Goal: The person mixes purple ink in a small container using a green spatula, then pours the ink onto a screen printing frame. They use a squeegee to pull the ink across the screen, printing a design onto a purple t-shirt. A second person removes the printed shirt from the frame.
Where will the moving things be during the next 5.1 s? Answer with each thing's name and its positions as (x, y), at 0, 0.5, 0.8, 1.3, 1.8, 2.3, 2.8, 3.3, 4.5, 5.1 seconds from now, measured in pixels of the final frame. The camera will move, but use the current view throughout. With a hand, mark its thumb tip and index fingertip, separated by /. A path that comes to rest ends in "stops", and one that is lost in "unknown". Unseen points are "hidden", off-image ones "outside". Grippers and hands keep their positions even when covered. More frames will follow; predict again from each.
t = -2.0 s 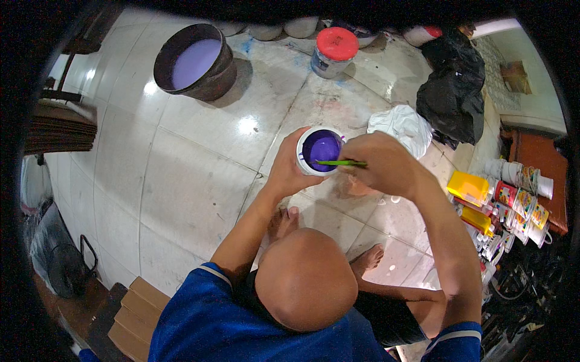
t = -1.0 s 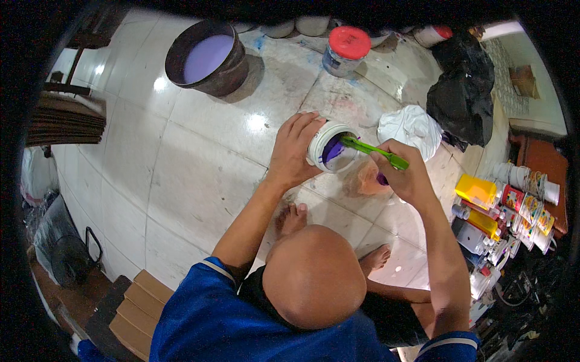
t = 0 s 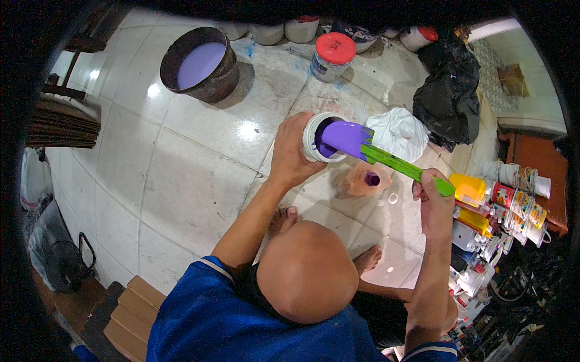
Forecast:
white ink container: (324, 138) (328, 142) (335, 151) (332, 156) (317, 125) stops
green spatula: (388, 158) (410, 158) (368, 154) (368, 147) (303, 112) stops
small white bottle cap: (393, 198) (393, 198) (393, 198) (393, 198) (393, 197) (405, 196) (374, 180) stops
left hand: (325, 160)/(312, 115) (331, 166)/(313, 117) (333, 176)/(319, 122) (335, 180)/(319, 131) (323, 148)/(301, 111) (310, 167)/(278, 147) (357, 189)/(366, 164) (360, 188)/(371, 172) (359, 188)/(370, 174) (354, 191)/(361, 159)
right hand: (426, 172)/(418, 181) (448, 167)/(443, 176) (369, 167)/(379, 164) (358, 161)/(363, 148) (386, 200)/(396, 191) (392, 186)/(399, 177) (370, 186)/(376, 174) (379, 188)/(380, 180) (378, 189)/(377, 182) (358, 197)/(373, 168)

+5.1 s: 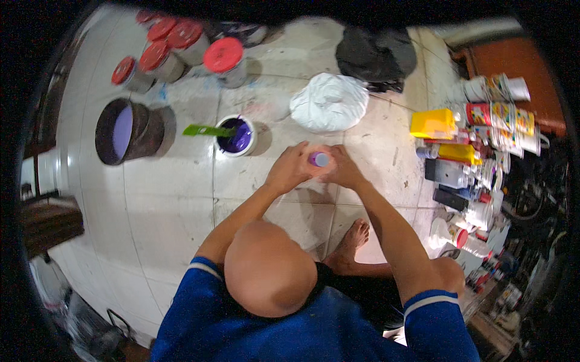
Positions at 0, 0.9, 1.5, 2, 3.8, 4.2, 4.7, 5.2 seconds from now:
white ink container: (237, 136) (237, 136) (235, 138) (254, 143) hidden hidden hidden hidden
green spatula: (212, 131) (212, 131) (210, 132) (184, 99) hidden hidden hidden hidden
peach pigment bottle: (318, 162) (424, 194) (430, 195) hidden hidden hidden hidden hidden
small white bottle cap: (322, 159) (434, 197) (439, 196) hidden hidden hidden hidden hidden
left hand: (312, 176)/(305, 142) (249, 189)/(243, 172) (253, 160)/(227, 139) (266, 167)/(244, 121) unknown
right hand: (319, 179)/(321, 145) (423, 181)/(425, 186) (410, 193)/(405, 201) (232, 131)/(234, 113) unknown

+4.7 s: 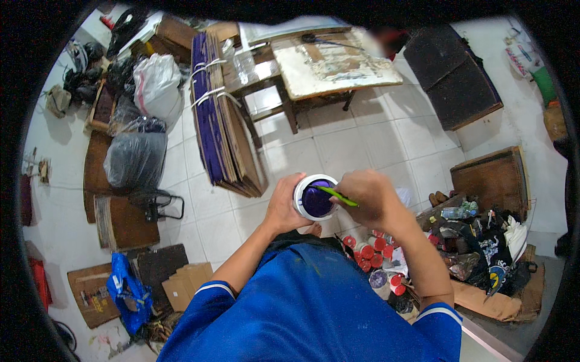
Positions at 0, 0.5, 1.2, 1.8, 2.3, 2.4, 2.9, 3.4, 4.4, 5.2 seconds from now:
white ink container: (316, 197) (350, 131) (339, 57) (339, 37) (335, 38) (334, 38) (336, 41) (333, 42) (404, 54) (340, 82)
green spatula: (336, 195) (364, 115) (357, 32) (365, 25) (368, 19) (368, 17) (367, 6) (345, 15) (403, 47) (334, 73)
left hand: (316, 215)/(303, 174) (342, 152)/(340, 113) (339, 77)/(323, 50) (339, 58)/(322, 33) (340, 55)/(317, 34) (340, 56)/(317, 35) (343, 58)/(318, 37) (340, 59)/(317, 36) (378, 52)/(371, 43) (349, 44)/(345, 46)
right hand: (333, 205)/(341, 197) (364, 131)/(368, 127) (355, 45)/(361, 46) (370, 26)/(373, 33) (379, 9)/(381, 16) (379, 6)/(381, 13) (372, 1)/(375, 4) (347, 26)/(351, 23) (400, 66)/(403, 56) (342, 93)/(343, 82)

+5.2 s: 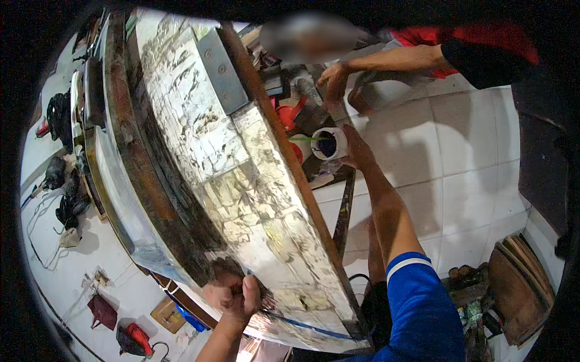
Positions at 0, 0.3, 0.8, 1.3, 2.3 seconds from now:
metal squeegee: (93, 95) (93, 95) (93, 95) (93, 95) (115, 88)
left hand: (249, 276)/(241, 283) (254, 271)/(245, 279) (276, 266)/(270, 261) (159, 246)/(167, 246) (162, 247)/(164, 236)
right hand: (339, 158)/(341, 125) (343, 152)/(341, 121) (436, 202)/(443, 186) (233, 281)/(224, 268) (138, 83)/(134, 28)

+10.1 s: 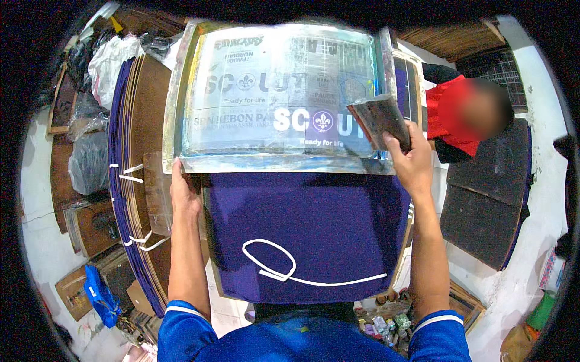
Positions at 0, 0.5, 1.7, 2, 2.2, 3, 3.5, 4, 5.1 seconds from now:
white ink container: hidden hidden (472, 162) (472, 162) (474, 165) (501, 220) (349, 228) (316, 215) (372, 180)
green spatula: hidden hidden (466, 160) (466, 160) (468, 163) (501, 247) (364, 277) outside (418, 198)
screen printing frame: (279, 95) (295, 98) (270, 78) (271, 81) (273, 80) (279, 89) stops
left hand: (175, 158)/(188, 156) (254, 151)/(227, 130) (245, 121)/(229, 110) (246, 122)/(231, 112) (251, 122)/(236, 112) (379, 228)/(392, 177) (315, 216)/(296, 163) (298, 193)/(278, 147) (326, 168)/(306, 117)
right hand: (390, 131)/(397, 123) (386, 128)/(400, 116) (376, 191)/(383, 185) (395, 174)/(428, 168) (416, 158)/(452, 161) (418, 216)/(484, 208) (324, 279)/(332, 240) (373, 184)/(368, 183) (438, 175)/(414, 177)

